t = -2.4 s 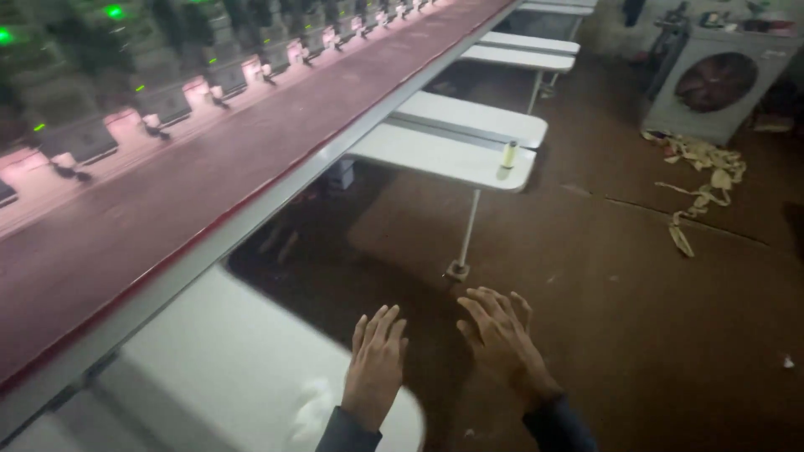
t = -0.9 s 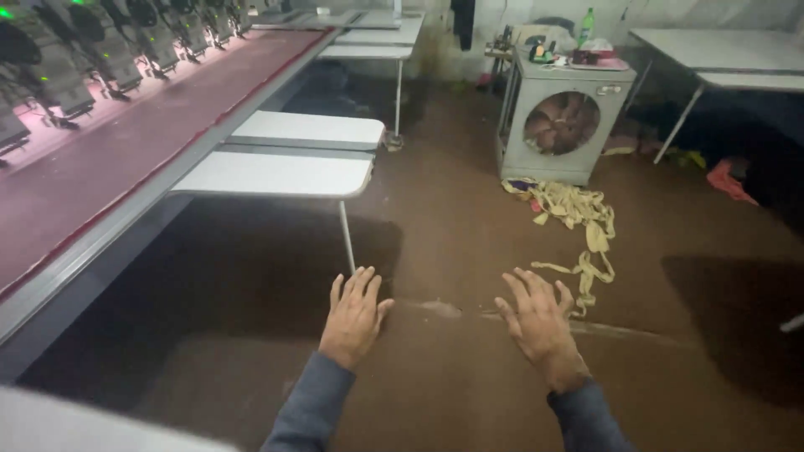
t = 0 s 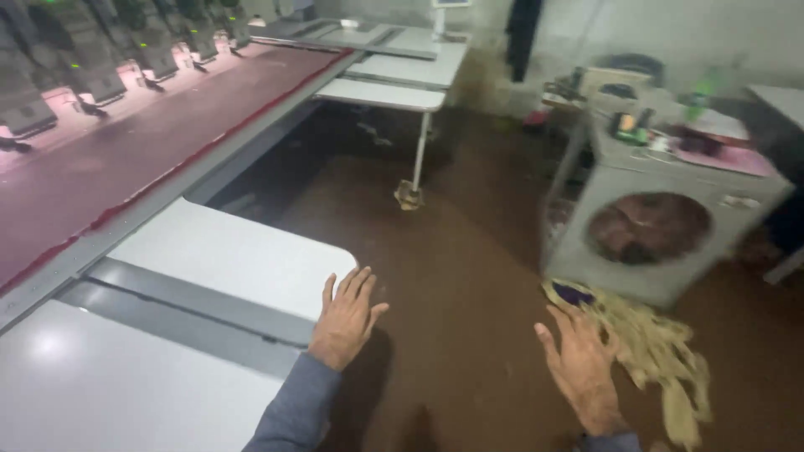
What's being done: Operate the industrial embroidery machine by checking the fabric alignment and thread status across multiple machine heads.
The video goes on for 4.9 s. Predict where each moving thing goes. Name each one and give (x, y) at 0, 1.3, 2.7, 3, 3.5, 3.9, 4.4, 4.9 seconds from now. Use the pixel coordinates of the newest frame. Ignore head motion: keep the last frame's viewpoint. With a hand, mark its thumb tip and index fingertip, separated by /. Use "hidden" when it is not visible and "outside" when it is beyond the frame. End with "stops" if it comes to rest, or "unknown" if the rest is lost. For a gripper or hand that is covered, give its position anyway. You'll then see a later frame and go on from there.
left hand: (384, 308)/(371, 279) (245, 145)/(227, 134) (87, 124)/(92, 129) (74, 121)/(79, 128) (73, 121)/(75, 126) (84, 114)/(87, 117) (94, 115)/(92, 114) (95, 117)/(91, 115)
right hand: (537, 329)/(546, 309) (300, 124)/(298, 119) (128, 102)/(122, 101) (124, 110)/(117, 108) (126, 113)/(119, 111) stops

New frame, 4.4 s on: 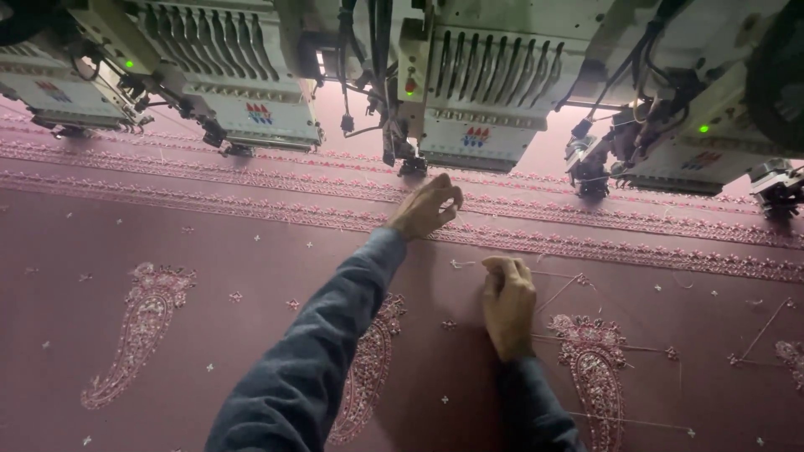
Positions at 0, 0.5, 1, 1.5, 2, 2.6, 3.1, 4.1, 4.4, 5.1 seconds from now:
thin pink embroidery thread: (448, 201) (456, 199) (460, 248) (449, 237) (442, 239) (432, 211) (442, 221) (433, 239) (444, 251) (414, 276)
left hand: (454, 209)/(455, 205) (458, 209)/(456, 201) (445, 260)/(448, 262) (451, 224)/(454, 226) (429, 239)/(438, 242) (421, 239)/(429, 239) (416, 235)/(431, 232) (414, 246)/(421, 241) (442, 319)/(450, 320) (375, 319)/(395, 342)
right hand: (490, 275)/(484, 264) (485, 275)/(478, 265) (477, 233)/(471, 227) (463, 260)/(448, 260) (454, 231)/(447, 221) (442, 170)/(464, 180) (451, 181)/(471, 193) (440, 242)/(444, 233) (456, 215)/(450, 210) (455, 180)/(452, 159)

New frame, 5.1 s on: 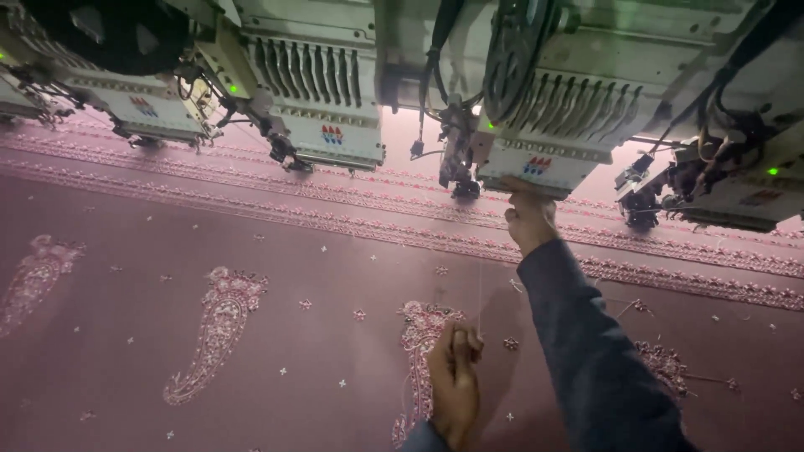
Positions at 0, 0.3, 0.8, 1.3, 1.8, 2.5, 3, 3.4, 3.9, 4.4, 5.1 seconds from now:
thin pink embroidery thread: (480, 289) (478, 300) (454, 251) (435, 335) outside outside outside hidden hidden hidden hidden
left hand: (458, 326)/(476, 349) (468, 335)/(483, 364) (435, 295)/(453, 310) (430, 311)/(437, 330) outside outside outside unknown
right hand: (513, 200)/(511, 180) (490, 217)/(486, 217) (500, 188)/(489, 177) (432, 339)/(419, 346) outside outside outside unknown

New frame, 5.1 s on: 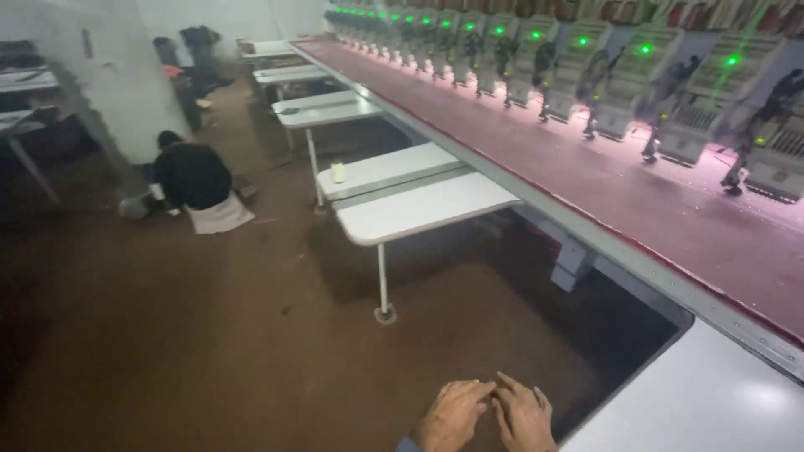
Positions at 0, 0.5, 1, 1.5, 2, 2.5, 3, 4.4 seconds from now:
left hand: (479, 409)/(491, 388) (529, 304)/(542, 297) (562, 259)/(577, 258) (609, 235)/(625, 225) (627, 223)/(623, 230) (596, 216)/(607, 218) (609, 208)/(603, 217) (637, 258)/(643, 255)
right hand: (496, 405)/(491, 393) (542, 321)/(542, 313) (568, 286)/(578, 277) (624, 249)/(624, 238) (648, 226)/(647, 226) (625, 215)/(628, 208) (632, 213)/(627, 207) (632, 247)/(647, 239)

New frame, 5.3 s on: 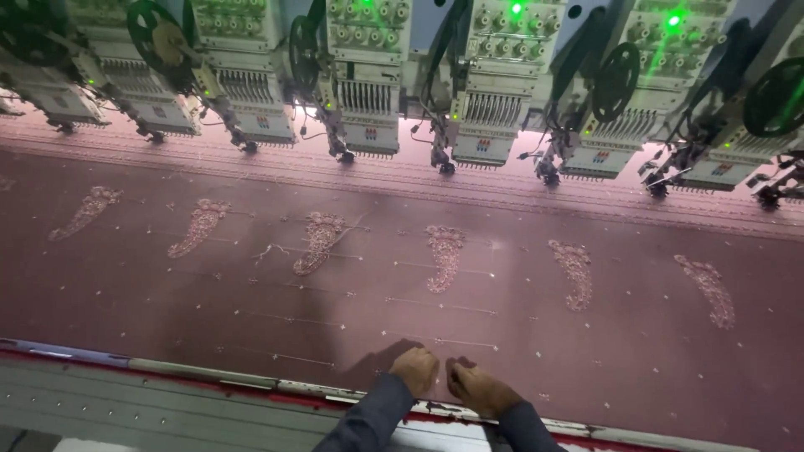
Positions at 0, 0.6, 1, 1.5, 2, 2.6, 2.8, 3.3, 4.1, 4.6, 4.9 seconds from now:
left hand: (435, 367)/(433, 371) (413, 371)/(422, 364) (422, 377)/(422, 370) (435, 372)/(421, 366) (438, 376)/(431, 367) (443, 352)/(449, 357) (443, 350)/(449, 355) (460, 352)/(463, 350) (453, 363)/(467, 351) (457, 359)/(458, 358) (456, 357)/(471, 352)
right hand: (448, 383)/(454, 382) (450, 380)/(456, 372) (450, 382)/(454, 377) (454, 389)/(449, 388) (435, 389)/(445, 393) (470, 355)/(468, 359) (463, 369)/(479, 360) (464, 362)/(463, 343) (454, 374)/(460, 350) (454, 367)/(455, 362) (467, 366)/(460, 353)

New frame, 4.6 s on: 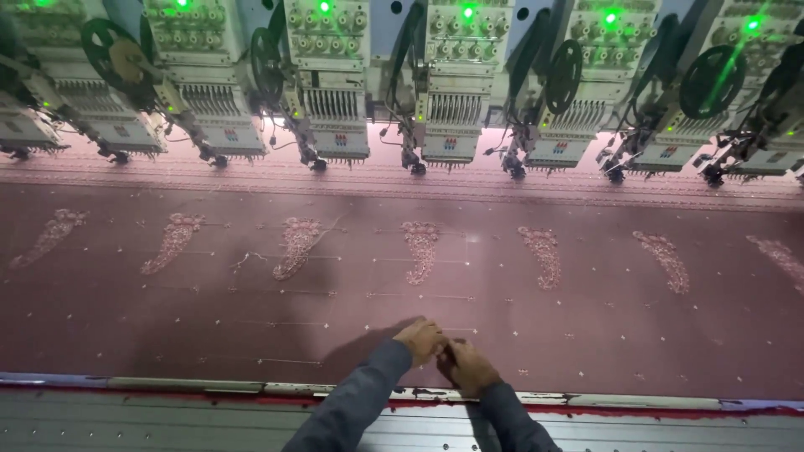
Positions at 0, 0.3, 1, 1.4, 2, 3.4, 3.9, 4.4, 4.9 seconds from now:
left hand: (441, 347)/(442, 347) (439, 345)/(453, 339) (479, 374)/(478, 362) (399, 353)/(393, 349) (410, 351)/(401, 340) (376, 347)/(372, 354) (369, 357)/(372, 356) (374, 353)/(375, 359) (392, 358)/(386, 364)
right hand: (438, 354)/(439, 350) (451, 353)/(444, 342) (487, 372)/(479, 372) (433, 352)/(426, 354) (419, 328)/(418, 322) (373, 336)/(372, 335) (376, 334)/(369, 340) (377, 335)/(368, 328) (392, 336)/(393, 336)

